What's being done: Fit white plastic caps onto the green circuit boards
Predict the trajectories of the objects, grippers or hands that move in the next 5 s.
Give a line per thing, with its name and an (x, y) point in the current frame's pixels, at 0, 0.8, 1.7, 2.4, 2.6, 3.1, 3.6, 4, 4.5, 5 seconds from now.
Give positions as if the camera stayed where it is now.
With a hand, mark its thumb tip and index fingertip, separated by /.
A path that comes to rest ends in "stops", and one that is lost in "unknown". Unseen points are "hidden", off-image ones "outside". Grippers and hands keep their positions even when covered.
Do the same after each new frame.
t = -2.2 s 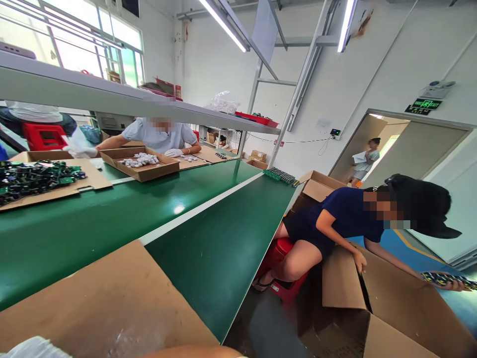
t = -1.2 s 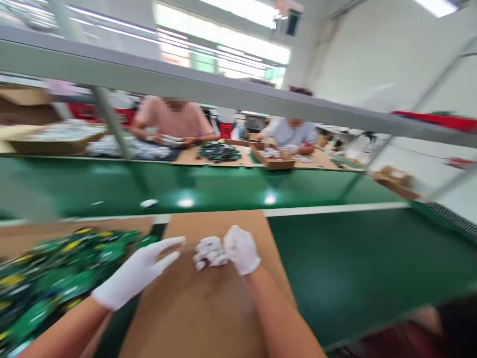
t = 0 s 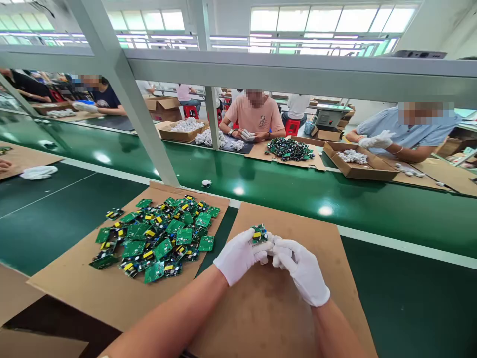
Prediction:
green circuit board: (259, 235) (263, 245) (262, 239) (263, 243) (262, 246) (267, 247) (270, 250) (267, 260) (270, 258) (269, 252)
left hand: (256, 227)/(269, 233) (265, 242)/(275, 237) (267, 244)/(275, 235) (267, 246)/(276, 236) (273, 250)/(277, 240) (268, 245)/(276, 253) (267, 245)/(276, 253) (267, 249)/(277, 251) (273, 252)/(280, 254) (278, 259)/(282, 255)
right hand: (279, 249)/(273, 248) (284, 246)/(275, 246) (275, 253)/(272, 247) (273, 253)/(268, 245) (270, 255)/(262, 251) (267, 256)/(269, 236) (270, 252)/(264, 240) (273, 252)/(265, 240) (276, 249)/(268, 237) (268, 251)/(259, 247)

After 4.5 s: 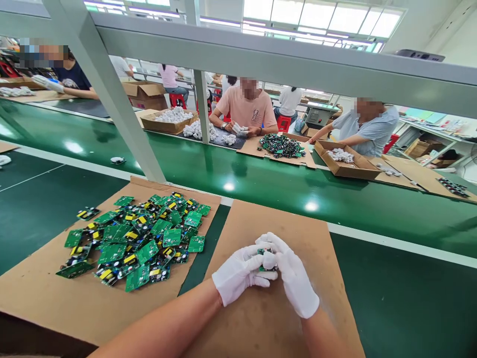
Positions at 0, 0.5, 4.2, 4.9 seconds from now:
green circuit board: (266, 261) (265, 254) (207, 188) (207, 188)
white plastic cap: (268, 260) (265, 260) (206, 185) (206, 185)
left hand: (268, 254)/(275, 255) (273, 261)/(277, 256) (272, 232)/(268, 220) (202, 220)/(199, 217)
right hand: (271, 250)/(262, 237) (263, 252)/(253, 247) (300, 228)/(297, 222) (292, 233)/(290, 230)

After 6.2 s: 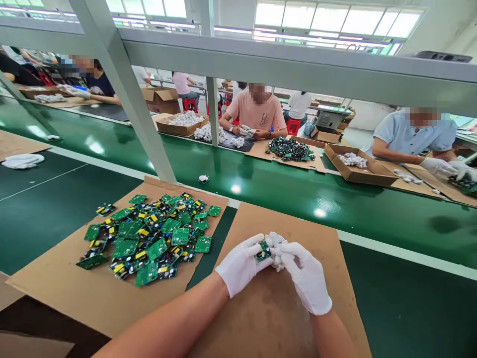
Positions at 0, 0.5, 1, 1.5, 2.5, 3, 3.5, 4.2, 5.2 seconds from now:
green circuit board: (262, 251) (265, 251) (264, 246) (265, 248) (272, 253) (270, 255) (270, 261) (270, 264) (267, 254)
white plastic cap: (277, 253) (273, 251) (271, 250) (271, 253) (272, 258) (271, 261) (272, 257) (272, 258) (269, 258)
left hand: (265, 246)/(267, 239) (273, 255)/(278, 236) (272, 251)/(276, 239) (273, 251)/(281, 247) (268, 251)/(282, 250) (277, 255)/(283, 255) (274, 255)/(281, 255) (271, 257)/(276, 259) (274, 254)/(278, 257)
right hand: (283, 256)/(279, 252) (276, 258)/(274, 252) (276, 258)/(265, 248) (274, 258)/(267, 252) (268, 259)/(265, 240) (275, 255)/(267, 239) (274, 254)/(266, 241) (271, 256)/(264, 241) (270, 264)/(267, 241)

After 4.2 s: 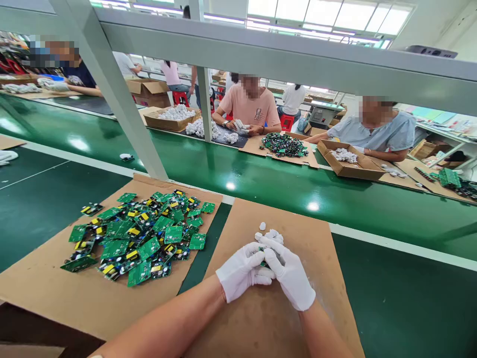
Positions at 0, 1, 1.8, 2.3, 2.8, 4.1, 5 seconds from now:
green circuit board: (265, 259) (262, 248) (267, 247) (269, 248) (268, 241) (202, 186) (202, 186)
green circuit board: (208, 208) (208, 208) (208, 208) (208, 208) (208, 208) (208, 208) (253, 233)
white plastic cap: (267, 253) (263, 252) (269, 254) (269, 255) (270, 248) (202, 183) (202, 183)
left hand: (265, 252)/(270, 254) (269, 248)/(273, 251) (271, 250)/(279, 250) (270, 250)/(278, 249) (268, 238)/(271, 238) (280, 247)/(284, 240) (253, 229)/(263, 231)
right hand: (265, 250)/(259, 236) (265, 259)/(261, 237) (267, 249)/(258, 238) (267, 248)/(258, 238) (280, 242)/(271, 229) (255, 286)/(246, 279) (269, 258)/(254, 247)

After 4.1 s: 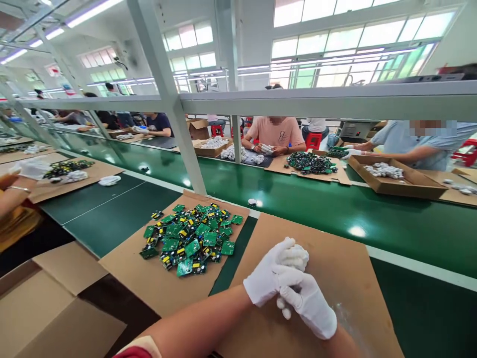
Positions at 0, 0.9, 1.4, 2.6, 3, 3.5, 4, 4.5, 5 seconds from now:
green circuit board: (237, 220) (277, 240) (286, 264) (285, 259) (285, 257) (283, 254) stops
white plastic cap: hidden hidden (301, 264) (307, 272) (305, 267) (297, 258) (292, 257) stops
left hand: (301, 252)/(306, 250) (276, 235)/(286, 239) (286, 257)/(296, 263) (283, 253)/(296, 257) (284, 253)/(294, 253) (283, 250)/(292, 248) (285, 251)/(292, 246) (287, 262)/(290, 244) (288, 255)/(294, 247)
right hand: (277, 284)/(269, 280) (294, 270)/(279, 257) (298, 257)/(311, 266) (317, 247)/(309, 262) (305, 252)/(301, 252) (302, 252)/(296, 249) (295, 260)/(291, 252) (292, 261)/(291, 257) (291, 262)/(283, 255)

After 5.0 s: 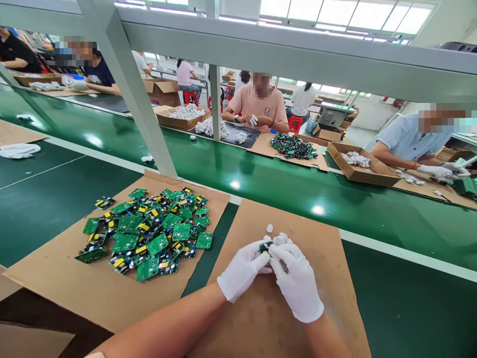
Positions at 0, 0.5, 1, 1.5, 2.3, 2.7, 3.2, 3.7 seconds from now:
green circuit board: (265, 248) (265, 249) (274, 255) (267, 255) (270, 251) (271, 258) (269, 266) (272, 259)
left hand: (274, 252)/(278, 240) (276, 253)/(280, 250) (273, 253)/(284, 253) (279, 258)/(277, 264) (283, 265)/(284, 259) (274, 252)/(279, 258) (269, 252)/(274, 260) (275, 254)/(279, 259)
right hand: (275, 256)/(267, 249) (270, 258)/(263, 254) (272, 261)/(264, 253) (268, 270)/(275, 231) (276, 251)/(266, 240) (279, 251)/(268, 238) (272, 255)/(265, 241) (278, 250)/(267, 238)

